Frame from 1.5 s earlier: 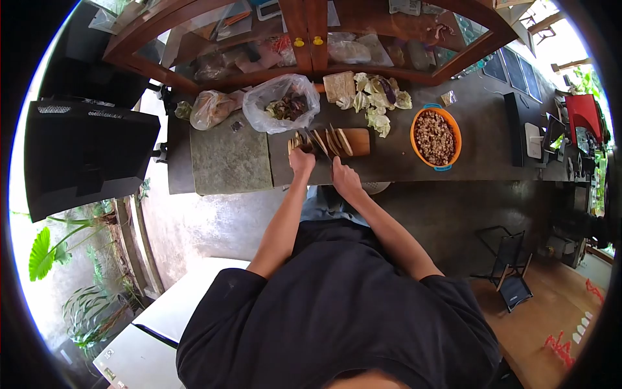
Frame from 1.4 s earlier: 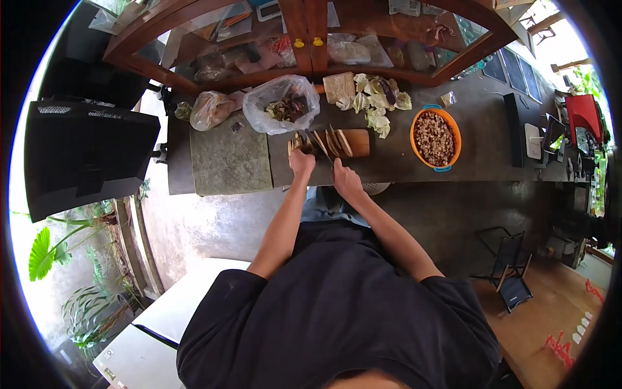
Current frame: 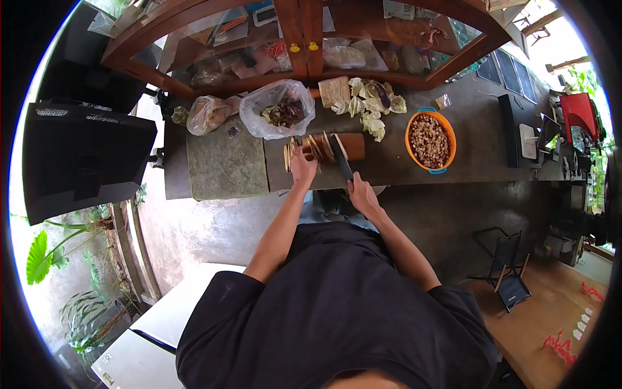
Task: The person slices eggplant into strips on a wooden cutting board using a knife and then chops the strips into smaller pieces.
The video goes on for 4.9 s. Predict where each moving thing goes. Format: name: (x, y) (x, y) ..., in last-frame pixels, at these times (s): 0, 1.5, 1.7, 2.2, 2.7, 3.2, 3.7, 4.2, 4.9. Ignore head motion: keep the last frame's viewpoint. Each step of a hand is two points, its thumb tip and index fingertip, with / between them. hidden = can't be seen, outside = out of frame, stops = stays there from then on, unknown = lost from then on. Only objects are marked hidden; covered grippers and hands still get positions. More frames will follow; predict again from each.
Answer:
kitchen knife with dark blade: (343, 163) (357, 155) (361, 151) (349, 155) (344, 156) (343, 155) (338, 152) (339, 155) (340, 160)
eggplant slices: (319, 148) (331, 146) (334, 148) (329, 148) (324, 149) stops
left hand: (316, 157)/(308, 147) (333, 157)/(324, 139) (339, 162)/(332, 137) (339, 163)/(327, 136) (325, 158)/(321, 143) (320, 155)/(319, 153) (321, 156)/(321, 156) (320, 154)/(318, 148) (318, 154)/(317, 149)
right hand: (350, 180)/(356, 181) (362, 172)/(369, 174) (366, 170)/(373, 171) (358, 173)/(365, 174) (355, 174)/(361, 174) (353, 174)/(360, 174) (347, 168)/(353, 167) (350, 174)/(354, 172) (352, 184)/(356, 181)

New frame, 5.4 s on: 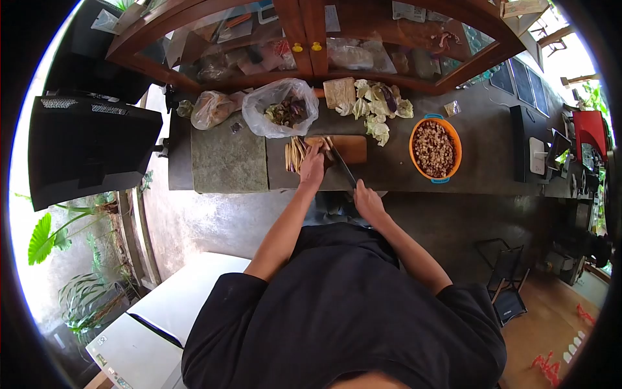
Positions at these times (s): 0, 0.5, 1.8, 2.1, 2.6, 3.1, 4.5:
kitchen knife with dark blade: (346, 169) (354, 180) (340, 161) (340, 159) (338, 158) (329, 144) (347, 175)
left hand: (320, 157)/(320, 143) (322, 159)/(327, 144) (318, 158)/(318, 155) (318, 158)/(316, 148) (317, 157)/(318, 158) (316, 160)/(316, 161) (317, 159)/(324, 151)
right hand: (355, 190)/(360, 188) (367, 202)/(371, 199) (351, 180)/(357, 179) (351, 178)/(357, 177) (347, 175)/(353, 174) (337, 161)/(343, 160) (358, 196)/(364, 195)

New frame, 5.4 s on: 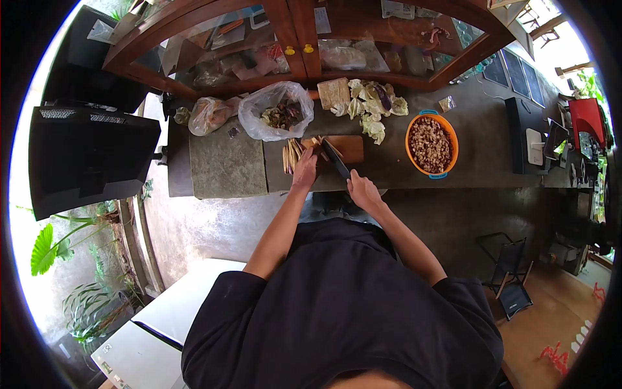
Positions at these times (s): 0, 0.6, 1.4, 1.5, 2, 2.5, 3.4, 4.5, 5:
kitchen knife with dark blade: (337, 162) (344, 172) (338, 168) (336, 169) (341, 162) (330, 161) (324, 162) (326, 155) (332, 161)
left hand: (314, 161)/(316, 158) (325, 165)/(322, 149) (323, 166)/(316, 149) (322, 166)/(315, 150) (318, 165)/(316, 149) (306, 154)/(307, 144) (306, 155)/(310, 146) (308, 156)/(310, 147) (305, 159)/(307, 150)
right hand: (349, 180)/(355, 179) (355, 190)/(361, 188) (349, 185)/(355, 184) (346, 185)/(352, 183) (351, 180)/(357, 179) (340, 180)/(345, 178) (335, 184)/(338, 180) (336, 174)/(341, 170) (344, 179)/(350, 177)

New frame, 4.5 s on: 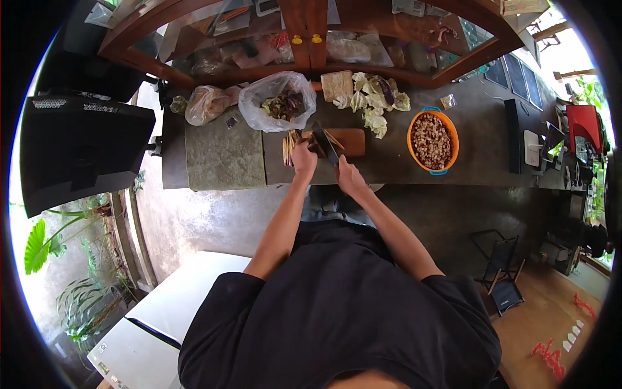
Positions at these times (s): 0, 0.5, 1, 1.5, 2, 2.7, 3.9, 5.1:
kitchen knife with dark blade: (328, 148) (334, 154) (331, 154) (331, 153) (334, 151) (329, 151) (323, 145) (338, 172)
right hand: (338, 167)/(343, 163) (345, 173)/(351, 171) (344, 172)/(349, 170) (342, 172)/(348, 169) (345, 171)/(350, 170) (340, 174)/(344, 172) (332, 165)/(337, 163) (350, 193)/(355, 191)

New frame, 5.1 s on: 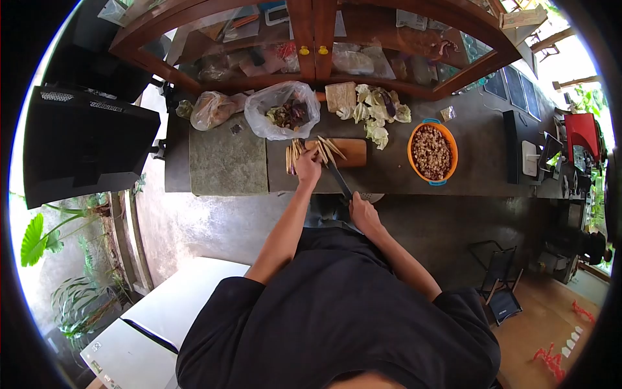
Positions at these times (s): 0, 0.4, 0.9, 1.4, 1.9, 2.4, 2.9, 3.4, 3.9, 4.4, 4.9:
kitchen knife with dark blade: (340, 181) (342, 183) (340, 176) (337, 174) (344, 179) (344, 164) (338, 167) (327, 162) stops
left hand: (319, 157)/(318, 146) (320, 155)/(317, 145) (322, 155)/(318, 144) (316, 149)/(310, 142) (317, 153)/(310, 147) (317, 158)/(311, 154) stops
right hand: (351, 202)/(356, 201) (353, 204)/(358, 202) (351, 196)/(358, 195) (347, 193)/(353, 191) (355, 198)/(361, 197) (351, 185)/(358, 186) (346, 187)/(353, 187) (337, 182)/(341, 181) stops

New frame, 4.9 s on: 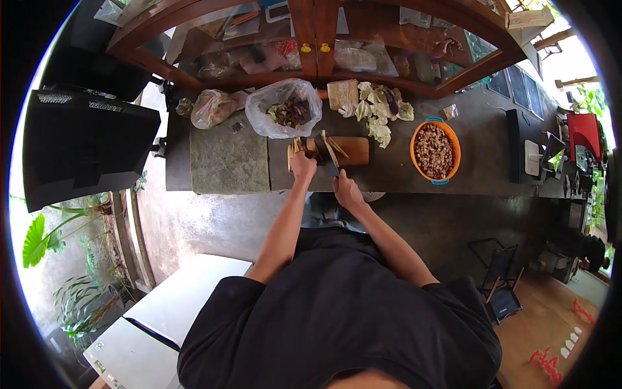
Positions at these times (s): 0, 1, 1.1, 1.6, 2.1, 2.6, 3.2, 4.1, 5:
kitchen knife with dark blade: (328, 159) (327, 159) (324, 156) (338, 179) (328, 156) (358, 158) (323, 164) (334, 164) (356, 159)
eggplant slices: (315, 152) (316, 152) (315, 151) (323, 149) (322, 149) (326, 151) (309, 152) (304, 159) (301, 147)
left hand: (311, 159)/(309, 154) (313, 156)/(312, 153) (313, 156)/(311, 153) (318, 154)/(316, 155) (314, 155)/(311, 153) (318, 156)/(313, 156) (312, 154)/(306, 150) (304, 146)/(295, 152) (326, 161)/(323, 160)
right hand: (336, 179)/(341, 177) (336, 179)/(341, 177) (335, 175)/(339, 174) (348, 201)/(354, 200) (340, 178)/(342, 175) (361, 177)/(366, 178) (325, 182)/(331, 187) (343, 182)/(348, 181) (362, 180)/(369, 180)

